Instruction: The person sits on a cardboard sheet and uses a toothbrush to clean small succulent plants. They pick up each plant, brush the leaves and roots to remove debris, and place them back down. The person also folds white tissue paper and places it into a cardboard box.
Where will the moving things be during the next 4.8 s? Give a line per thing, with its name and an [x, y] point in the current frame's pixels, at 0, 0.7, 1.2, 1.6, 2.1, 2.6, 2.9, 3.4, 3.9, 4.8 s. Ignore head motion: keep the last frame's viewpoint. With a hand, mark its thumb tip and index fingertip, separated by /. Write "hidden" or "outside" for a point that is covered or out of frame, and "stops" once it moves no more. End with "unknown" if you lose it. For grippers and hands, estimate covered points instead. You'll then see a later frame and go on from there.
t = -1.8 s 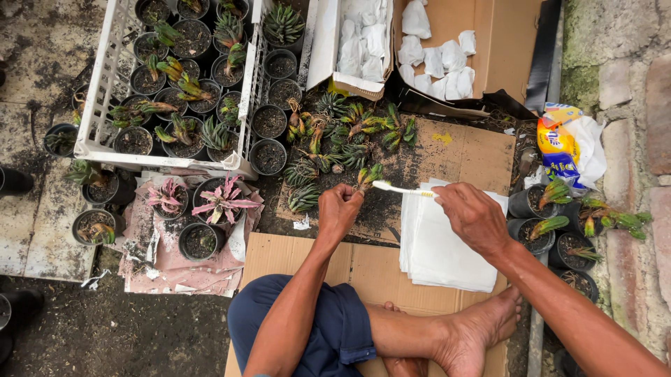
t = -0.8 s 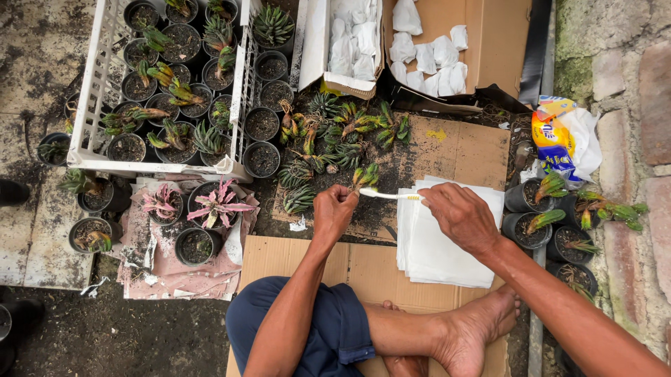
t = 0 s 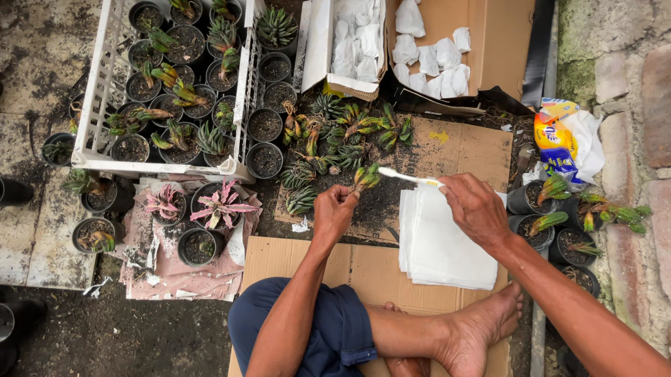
white and yellow toothbrush: [418, 180] [416, 182] [415, 182] [415, 173] [417, 174] [416, 175] [414, 175] [408, 190] [419, 186] [428, 185]
right hand: [441, 190]/[440, 181] [438, 191]/[435, 181] [438, 192]/[434, 182] [442, 181]/[434, 174] [440, 186]/[436, 176] [440, 186]/[434, 176] [435, 190]/[429, 182] [436, 197]/[429, 193] [438, 198]/[433, 191] [447, 200]/[443, 192]

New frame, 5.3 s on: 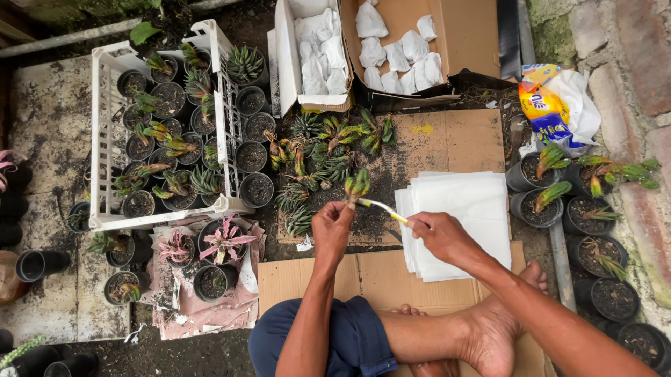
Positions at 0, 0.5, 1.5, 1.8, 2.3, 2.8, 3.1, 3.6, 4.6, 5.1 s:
white and yellow toothbrush: [397, 216] [402, 197] [402, 179] [388, 186] [387, 183] [390, 182] [389, 190] [398, 183] [393, 190] [408, 182]
small green-yellow succulent: [356, 186] [359, 189] [364, 196] [366, 197] [363, 196] [362, 195] [361, 198] [358, 191] [356, 198] [362, 192]
right hand: [415, 225]/[407, 227] [418, 206]/[415, 218] [424, 188]/[416, 190] [412, 192]/[393, 184] [402, 189]/[399, 187] [409, 185]/[414, 199] [406, 192]/[399, 191] [419, 190]/[410, 183] [414, 199]/[412, 197] [427, 190]/[419, 187]

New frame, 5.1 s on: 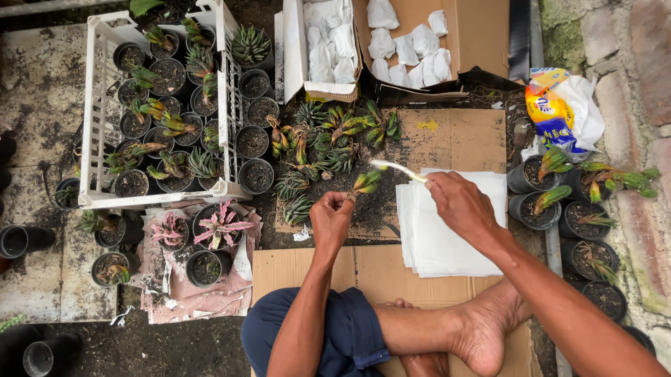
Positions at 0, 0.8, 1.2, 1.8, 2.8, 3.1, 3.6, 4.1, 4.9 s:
white and yellow toothbrush: [413, 175] [405, 187] [412, 178] [429, 190] [401, 176] [403, 157] [399, 175] [409, 156] [410, 163]
small green-yellow succulent: [365, 183] [363, 183] [363, 185] [368, 190] [359, 160] [366, 156] stops
left hand: [351, 201]/[350, 201] [357, 201]/[354, 207] [358, 203]/[354, 209] [365, 207]/[371, 211] [352, 179]/[348, 191] [355, 178]/[353, 188] [354, 174]/[353, 185] [349, 174]/[352, 181] [348, 176]/[351, 172]
right hand: [432, 184]/[423, 181] [418, 192]/[419, 202] [428, 188]/[426, 199] [449, 215]/[444, 202] [418, 180]/[414, 170] [421, 160]/[417, 151] [417, 176]/[413, 166] [425, 162]/[424, 149] [426, 171]/[423, 161]

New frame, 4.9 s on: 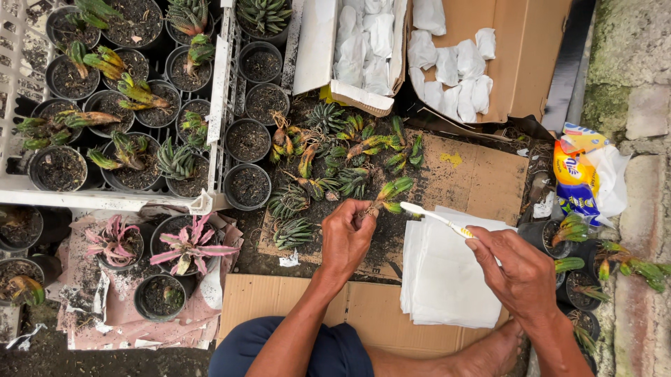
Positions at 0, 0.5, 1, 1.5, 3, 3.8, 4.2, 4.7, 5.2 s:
white and yellow toothbrush: [454, 225] [470, 218] [470, 223] [470, 223] [464, 231] [458, 233] [459, 229] [452, 234] [455, 239]
small green-yellow succulent: [391, 195] [398, 199] [401, 200] [404, 205] stops
left hand: [368, 215]/[371, 210] [373, 216]/[375, 207] [379, 214]/[380, 211] [384, 217]/[382, 222] [382, 219]/[375, 233] [384, 224]/[372, 235] [385, 223]/[377, 237] [383, 221]/[373, 236] [382, 222]/[372, 234]
right hand: [473, 241]/[472, 228] [489, 236]/[488, 223] [490, 242]/[489, 229] [490, 241]/[490, 228] [482, 244]/[483, 231] [478, 243]/[476, 230] [476, 241]/[478, 230] [470, 246]/[470, 232] [472, 250]/[472, 241]

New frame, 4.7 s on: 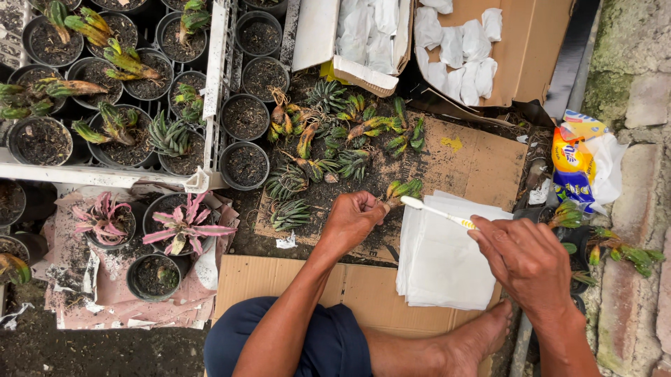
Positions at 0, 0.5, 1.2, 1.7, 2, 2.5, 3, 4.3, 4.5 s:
white and yellow toothbrush: [456, 219] [459, 224] [460, 225] [473, 219] [487, 208] [453, 219] [458, 205] [456, 238] [466, 259]
small green-yellow succulent: [402, 192] [401, 193] [402, 197] [409, 200] [409, 197] [412, 194] [405, 194] [392, 214] [390, 219]
left hand: [385, 205]/[373, 220] [383, 207]/[372, 218] [385, 208]/[372, 219] [384, 209]/[386, 209] [380, 207]/[380, 202] [389, 202]/[392, 200] [384, 201]/[384, 200] [370, 231]/[367, 225] [372, 240]/[367, 236]
right hand: [474, 231]/[474, 217] [475, 235]/[476, 226] [484, 240]/[481, 225] [485, 236]/[485, 218] [500, 223]/[500, 209] [463, 235]/[461, 224] [466, 220]/[465, 210] [468, 255]/[465, 242] [481, 278]/[480, 263]

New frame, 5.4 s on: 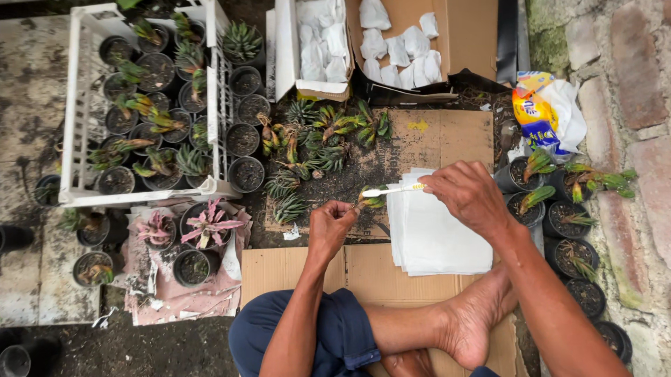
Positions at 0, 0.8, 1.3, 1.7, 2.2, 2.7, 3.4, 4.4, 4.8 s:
white and yellow toothbrush: [407, 187] [410, 163] [401, 178] [398, 180] [387, 177] [399, 179] [393, 185] [377, 186] [391, 166]
small green-yellow succulent: [370, 199] [360, 187] [359, 183] [359, 183] [366, 188] [364, 187] [369, 193] [356, 191] [353, 189]
left hand: [354, 212]/[353, 213] [350, 202]/[349, 206] [350, 199]/[349, 203] [352, 197]/[349, 204] [358, 203]/[352, 212] [355, 200]/[352, 207] [360, 208]/[354, 213] [344, 207]/[343, 211] [342, 203]/[340, 211]
right hand: [426, 189]/[423, 182] [431, 172]/[427, 163] [423, 182]/[420, 177] [424, 180]/[415, 174] [409, 172]/[404, 168] [420, 180]/[415, 171] [414, 178]/[406, 174] [391, 177]/[385, 175] [415, 154]/[401, 153]

